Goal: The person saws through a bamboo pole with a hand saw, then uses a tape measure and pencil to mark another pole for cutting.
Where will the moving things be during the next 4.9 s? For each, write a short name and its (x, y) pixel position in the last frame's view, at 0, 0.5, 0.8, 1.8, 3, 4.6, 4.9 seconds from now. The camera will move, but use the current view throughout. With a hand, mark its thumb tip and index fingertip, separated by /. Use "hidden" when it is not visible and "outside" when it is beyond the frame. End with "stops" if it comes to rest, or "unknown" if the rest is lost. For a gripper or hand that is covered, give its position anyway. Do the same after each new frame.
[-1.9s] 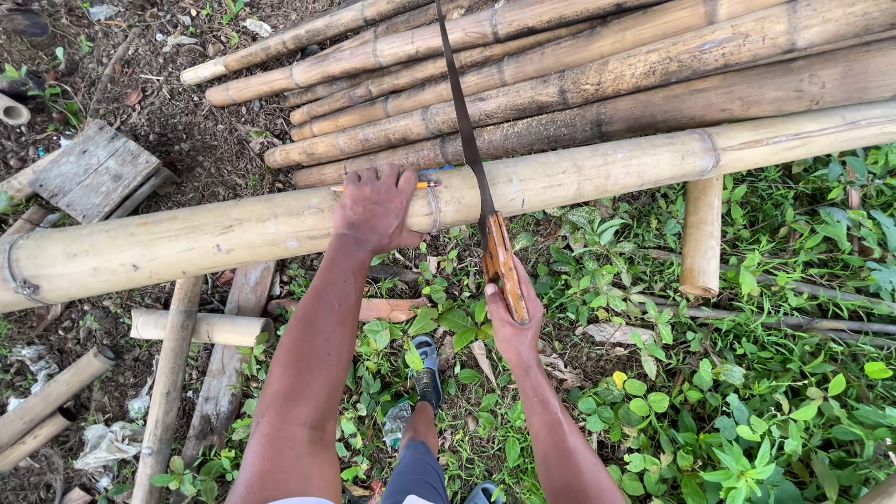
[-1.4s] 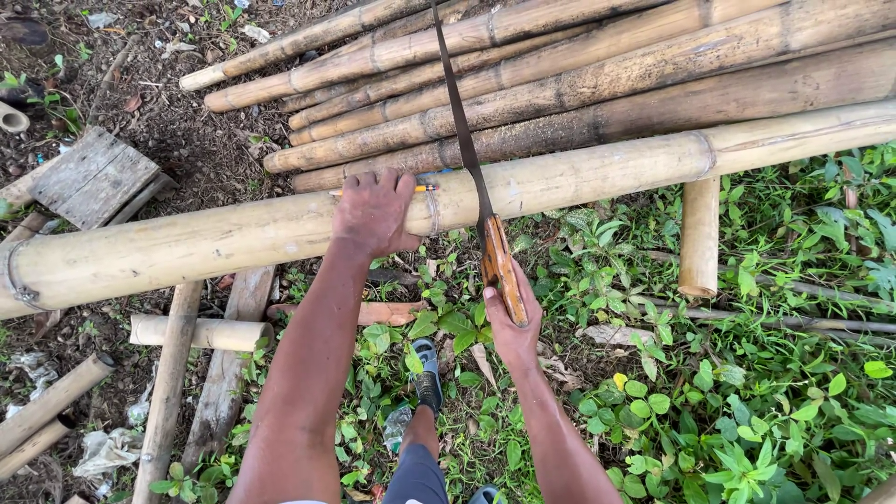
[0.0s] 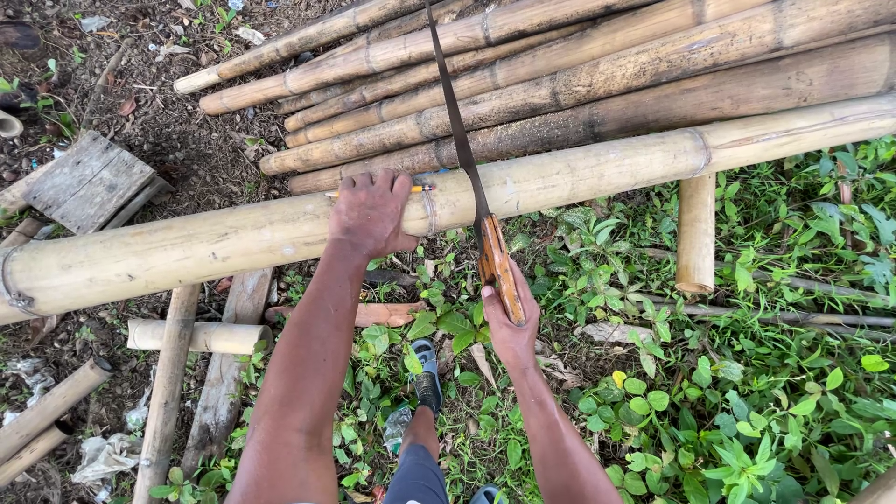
hand saw with wooden handle: (480, 197) (481, 199) (479, 199) (480, 205) (532, 318) (525, 332) (498, 220)
left hand: (414, 247)/(395, 188) (413, 248)/(397, 185) (414, 248)/(393, 188) (413, 252)/(395, 189) (415, 238)/(399, 175) (421, 241)/(411, 177) (422, 249)/(412, 187)
right hand: (485, 291)/(506, 256) (485, 291)/(506, 258) (484, 288)/(506, 255) (485, 304)/(506, 267) (579, 456)/(597, 419) (561, 447)/(562, 409) (512, 323)/(527, 294)

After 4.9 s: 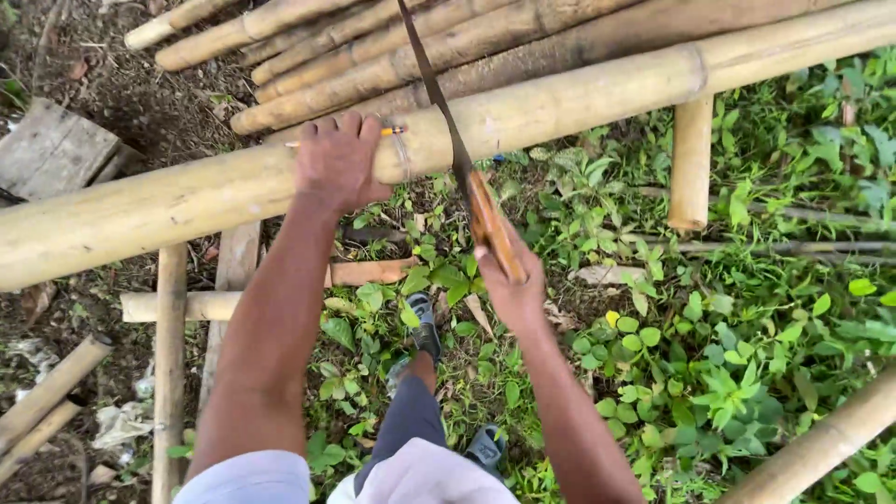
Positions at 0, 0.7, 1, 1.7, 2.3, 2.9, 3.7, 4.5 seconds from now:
hand saw with wooden handle: (459, 154) (517, 292) (486, 156) (495, 265) (500, 294) (447, 136) (496, 303) (437, 146)
yellow pencil: (385, 132) (407, 138) (410, 128) (390, 128) (364, 124) (379, 134) (364, 130) (361, 133)
left hand: (384, 197)/(363, 129) (401, 205)/(386, 132) (404, 196)/(390, 126) (386, 194)/(371, 123) (371, 195)/(347, 115) (382, 201)/(359, 131) (363, 194)/(344, 118) (368, 198)/(346, 117)
right hand: (485, 262)/(499, 230) (544, 390)/(558, 359) (502, 274)/(515, 244) (525, 378)/(536, 346) (523, 377)/(539, 340) (465, 241)/(484, 206) (521, 381)/(531, 346) (471, 268)/(483, 239)

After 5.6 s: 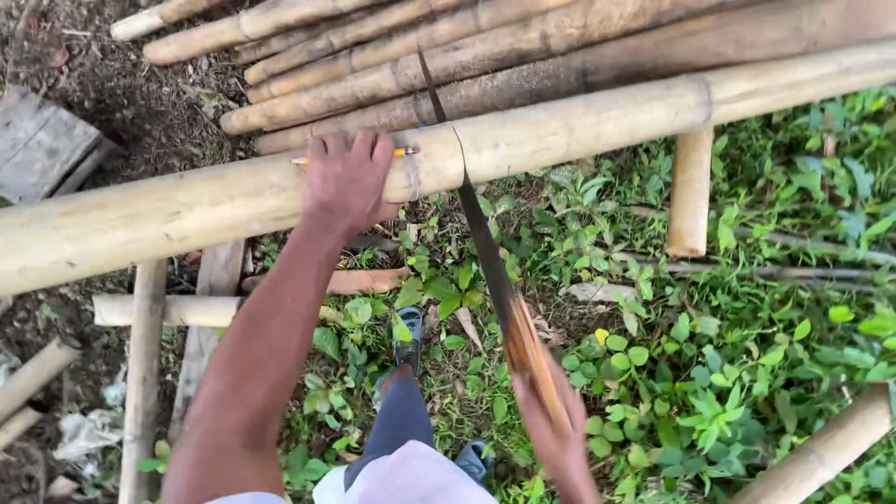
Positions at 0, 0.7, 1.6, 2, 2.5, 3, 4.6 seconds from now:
hand saw with wooden handle: (493, 269) (508, 324) (518, 314) (490, 206) (476, 191) (478, 182) (503, 262)
yellow pencil: (398, 153) (399, 172) (414, 166) (421, 159) (390, 188) (197, 346) (167, 289)
long pale bamboo pole: (602, 122) (602, 122) (632, 127) (629, 125) (609, 138) (615, 137) (634, 155)
shorter pale bamboo section: (210, 207) (210, 207) (251, 211) (238, 210) (224, 239) (212, 236) (238, 229)
left hand: (388, 213)/(380, 139) (385, 224)/(383, 151) (389, 209)/(397, 144) (403, 207)/(413, 138) (423, 225)/(404, 164) (237, 292)/(231, 293) (146, 250)/(173, 234)
right hand: (518, 376)/(533, 341) (535, 414)/(549, 383) (540, 422)/(555, 383) (521, 340)/(533, 310) (493, 276)/(507, 241) (490, 275)/(507, 240) (527, 354)/(533, 335)

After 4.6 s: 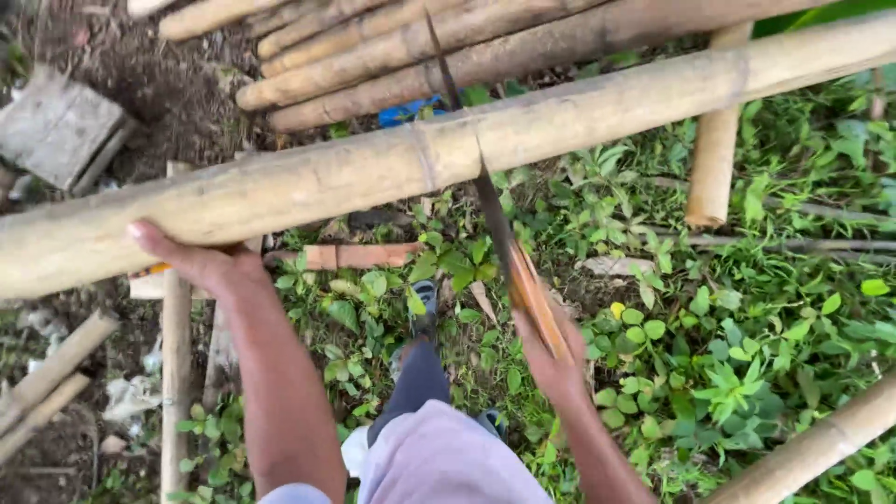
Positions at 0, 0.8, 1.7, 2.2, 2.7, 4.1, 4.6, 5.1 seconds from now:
hand saw with wooden handle: (497, 224) (539, 322) (538, 310) (525, 285) (512, 243) (538, 272) (543, 270) (539, 278)
yellow pencil: (158, 267) (136, 242) (149, 252) (146, 261) (155, 264) (159, 240) (164, 243) (179, 252)
long pale bamboo pole: (630, 102) (644, 79) (648, 95) (636, 90) (640, 95) (657, 73) (669, 65) (674, 83)
shorter pale bamboo section: (224, 203) (215, 173) (228, 186) (222, 193) (230, 198) (227, 173) (229, 177) (238, 191)
left hand: (129, 229)/(159, 211) (116, 208)/(141, 208) (126, 222)/(143, 220) (119, 229)/(140, 224) (134, 225)/(154, 215) (130, 205)/(151, 199) (143, 212)/(165, 195) (155, 219)/(183, 205)
right hand: (524, 315)/(530, 295) (559, 413)/(576, 374) (565, 410)/(580, 373) (549, 381)/(561, 344) (540, 343)/(554, 311) (561, 370)/(579, 330) (567, 372)/(589, 334) (564, 386)/(584, 347)

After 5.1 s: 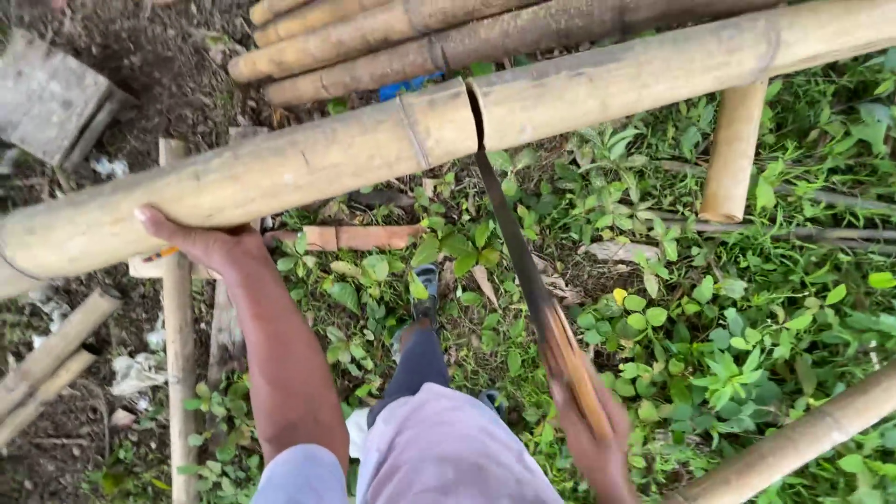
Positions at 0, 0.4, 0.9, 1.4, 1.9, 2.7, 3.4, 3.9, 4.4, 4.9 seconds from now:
hand saw with wooden handle: (525, 269) (535, 292) (499, 283) (571, 324) (643, 365) (830, 212) (827, 102) (820, 188) (803, 178) outside
yellow pencil: (168, 252) (174, 255) (162, 291) (231, 407) (390, 275) (618, 85) (605, 99) (423, 220) (522, 107) outside
long pale bamboo pole: (651, 71) (649, 85) (599, 89) (599, 89) (599, 89) (759, 55) (797, 39) (705, 133) (666, 149) (705, 139)
shorter pale bamboo section: (224, 189) (230, 192) (216, 222) (245, 366) hidden hidden hidden hidden hidden hidden
left hand: (140, 221)/(170, 204) (145, 228)/(174, 208) (143, 263)/(169, 252) (214, 374)/(232, 366) (176, 14)/(165, 0) (637, 96)/(616, 113) (627, 109)/(606, 147) (436, 237)/(443, 242) (334, 247)/(328, 250) (369, 125)/(346, 137)
right hand: (550, 375)/(570, 336) (561, 400)/(580, 360) (544, 362)/(558, 332) (590, 332)/(599, 311) (630, 383)/(654, 366) (778, 205)/(780, 212) (694, 96)/(718, 108) (739, 214)/(756, 211) (701, 221)/(720, 224) (863, 66)/(884, 39)

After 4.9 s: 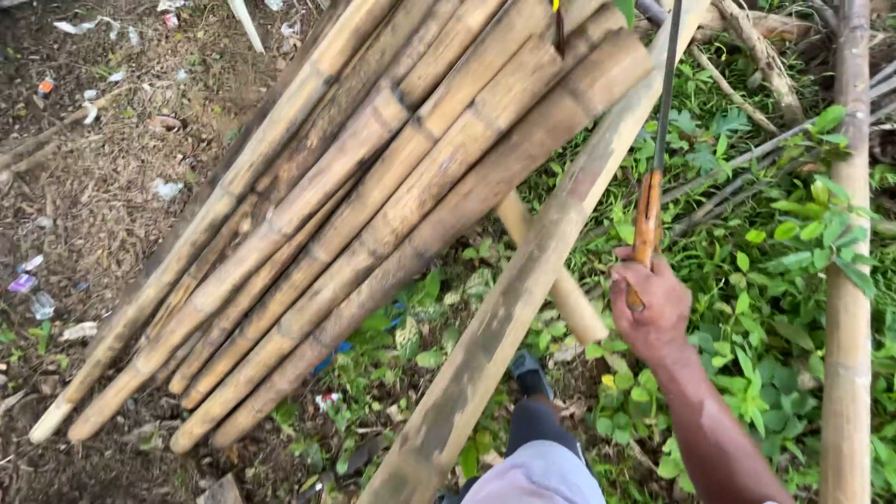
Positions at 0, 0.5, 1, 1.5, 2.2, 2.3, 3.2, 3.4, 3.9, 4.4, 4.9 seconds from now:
hand saw with wooden handle: (654, 175) (657, 9) outside outside hidden hidden hidden hidden hidden hidden hidden
yellow pencil: (448, 207) (495, 6) outside (342, 119) (414, 394) (405, 442) hidden hidden hidden hidden outside
yellow and black tape measure: (499, 25) (499, 25) (445, 82) (380, 149) (462, 352) (457, 374) (512, 285) (516, 277) (526, 259) (490, 230) (529, 185)
left hand: (293, 441)/(277, 455) (522, 10)/outside outside (380, 100)/(368, 106) (435, 365)/(425, 365) (425, 416)/(422, 420) outside unknown
right hand: (619, 272)/(619, 264) (668, 152)/(647, 122) (682, 96)/(658, 76) (582, 49)/(550, 11) (455, 392)/(388, 352) (448, 425)/(377, 394) unknown

